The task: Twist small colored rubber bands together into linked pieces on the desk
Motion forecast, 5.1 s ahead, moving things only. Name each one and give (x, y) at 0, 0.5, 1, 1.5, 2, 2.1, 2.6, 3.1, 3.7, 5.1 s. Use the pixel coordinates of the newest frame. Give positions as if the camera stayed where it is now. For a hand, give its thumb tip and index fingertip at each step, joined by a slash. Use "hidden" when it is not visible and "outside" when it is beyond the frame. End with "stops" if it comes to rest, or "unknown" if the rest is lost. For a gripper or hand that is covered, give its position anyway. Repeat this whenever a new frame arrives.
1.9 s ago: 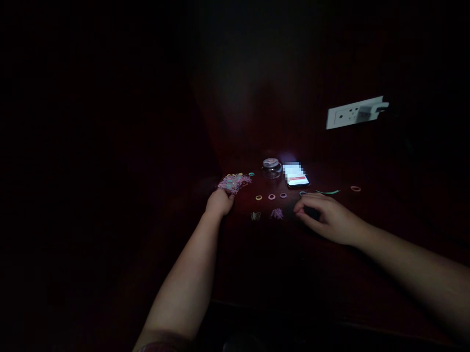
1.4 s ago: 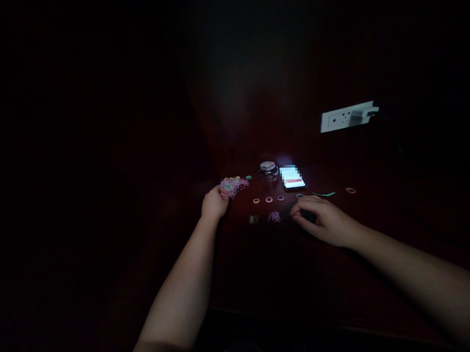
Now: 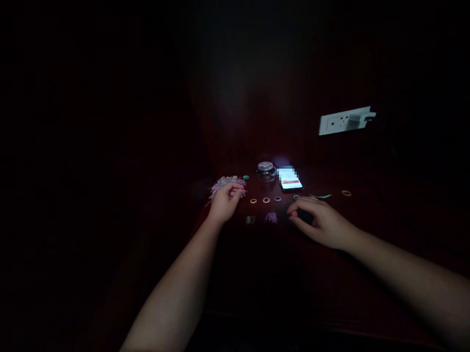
small pink rubber band: hidden (286, 211) (287, 211) (288, 204) (302, 194) (305, 190) (304, 190) (302, 192) (302, 193) (295, 201)
left hand: (243, 192)/(244, 191) (284, 210)/(284, 206) (284, 212)/(284, 205) (250, 196)/(247, 194) (231, 195)/(229, 195) (230, 196)/(229, 194) (228, 198)/(227, 195) (230, 201)/(228, 198) (227, 202)/(228, 197) (236, 197)/(237, 194)
right hand: (292, 218)/(290, 217) (291, 215)/(289, 214) (293, 214)/(293, 216) (295, 207)/(295, 211) (306, 198)/(306, 199) (310, 194)/(311, 195) (310, 192)/(307, 191) (310, 193)/(306, 193) (308, 194)/(304, 196) (303, 201)/(300, 202)

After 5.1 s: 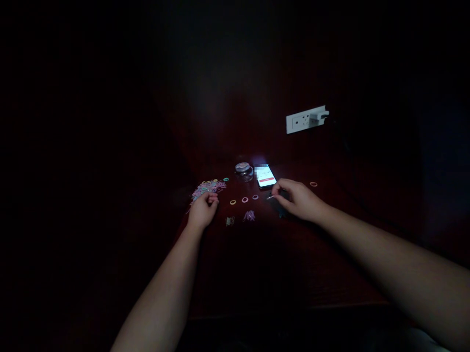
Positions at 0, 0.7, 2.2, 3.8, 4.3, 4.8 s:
small pink rubber band: (270, 197) (263, 205) (263, 207) hidden hidden hidden
left hand: (217, 200)/(218, 197) (258, 207)/(259, 207) (257, 208)/(260, 207) (238, 205)/(238, 203) stops
right hand: (277, 196)/(275, 197) (269, 207)/(268, 206) (270, 206)/(269, 208) (317, 213)/(316, 212) (296, 201)/(304, 203) (301, 201)/(298, 201)

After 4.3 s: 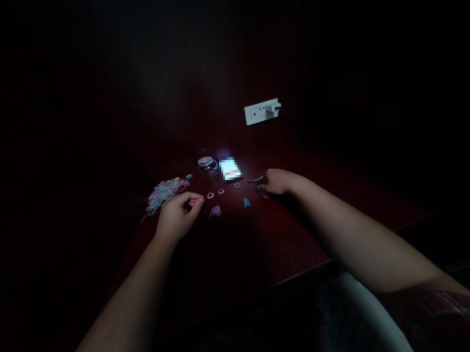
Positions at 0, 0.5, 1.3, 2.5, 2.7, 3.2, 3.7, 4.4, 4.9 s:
small pale purple rubber band: hidden hidden hidden hidden hidden hidden (174, 206) (186, 195) (224, 199)
left hand: (202, 201)/(202, 200) (201, 201)/(201, 200) (199, 200)/(199, 199) (193, 198)/(192, 198) (178, 196)/(178, 198) (158, 204)/(165, 202) (170, 209)/(171, 208) (181, 197)/(183, 196) (219, 201)/(220, 196)
right hand: (260, 189)/(267, 190) (264, 189)/(262, 190) (265, 187)/(269, 187) (262, 194)/(268, 195) (259, 188)/(268, 189) (260, 193)/(264, 193) (258, 180)/(261, 183) (250, 181)/(250, 183) (229, 201)/(228, 201)

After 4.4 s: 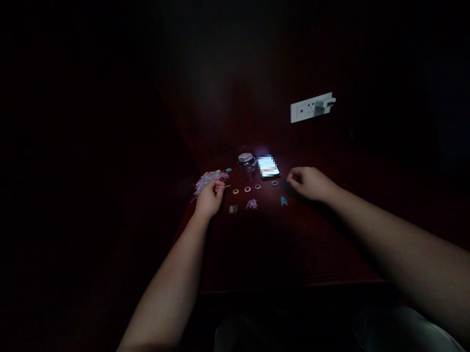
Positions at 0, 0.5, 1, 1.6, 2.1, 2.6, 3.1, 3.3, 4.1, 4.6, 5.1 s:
small pale purple rubber band: (227, 186) (263, 194) (264, 193) (265, 193) (248, 197) (249, 202) hidden hidden hidden hidden hidden
left hand: (224, 186)/(224, 186) (258, 194)/(259, 190) (259, 195)/(260, 191) (259, 195)/(261, 189) (244, 197)/(246, 197) (245, 203)/(247, 204) (246, 205)/(247, 207) (250, 205)/(250, 206) (252, 206)/(252, 207) (249, 207)/(250, 207) (253, 206)/(254, 207)
right hand: (289, 180)/(288, 183) (268, 196)/(266, 196) (271, 194)/(270, 196) (271, 194)/(270, 197) (274, 190)/(273, 192) (274, 190)/(272, 193) (272, 206)/(261, 207) (270, 208)/(258, 207) stops

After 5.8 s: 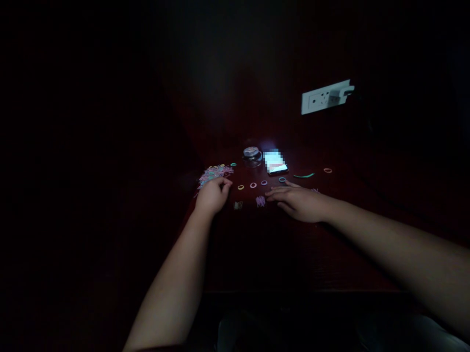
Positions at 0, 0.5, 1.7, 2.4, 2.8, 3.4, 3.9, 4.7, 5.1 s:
small lavender rubber band: hidden hidden (249, 182) (280, 185) (277, 189) (280, 192) (279, 189) (281, 190) (271, 189)
left hand: (228, 186)/(231, 185) (210, 190)/(214, 183) (248, 182)/(244, 181) (277, 187)/(273, 186) (271, 188)/(270, 185) (278, 197)/(278, 192) (274, 192)/(276, 191) (275, 191)/(275, 194) (266, 188)/(266, 193)
right hand: (280, 205)/(266, 202) (281, 201)/(271, 200) (278, 198)/(270, 191) (285, 186)/(282, 187) (285, 188)/(284, 190) (284, 190)/(282, 191) (287, 189)/(284, 191) (286, 189)/(285, 192) (291, 183)/(291, 186)

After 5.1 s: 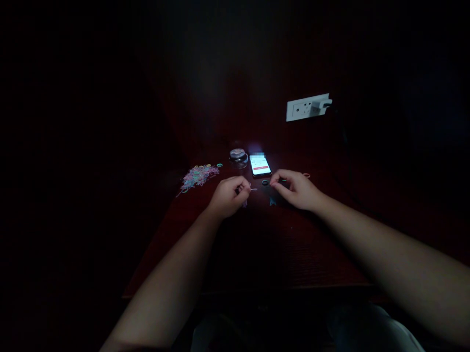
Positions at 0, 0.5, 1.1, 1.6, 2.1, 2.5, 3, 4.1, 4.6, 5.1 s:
small lavender rubber band: (253, 190) (245, 198) (242, 197) (250, 192) (260, 189) (261, 189) (261, 189) (263, 193) (260, 193) (242, 197)
left hand: (249, 189)/(248, 194) (242, 197)/(246, 199) (240, 197)/(245, 198) (246, 191)/(250, 191) (255, 188)/(260, 187) (255, 188)/(259, 189) (254, 190)/(258, 190) (259, 198)/(259, 192) (254, 192)/(256, 194) (240, 195)/(244, 194)
right hand: (272, 184)/(272, 187) (294, 163)/(291, 165) (289, 168)/(286, 169) (273, 184)/(272, 185) (265, 190)/(263, 193) (267, 191)/(265, 193) stops

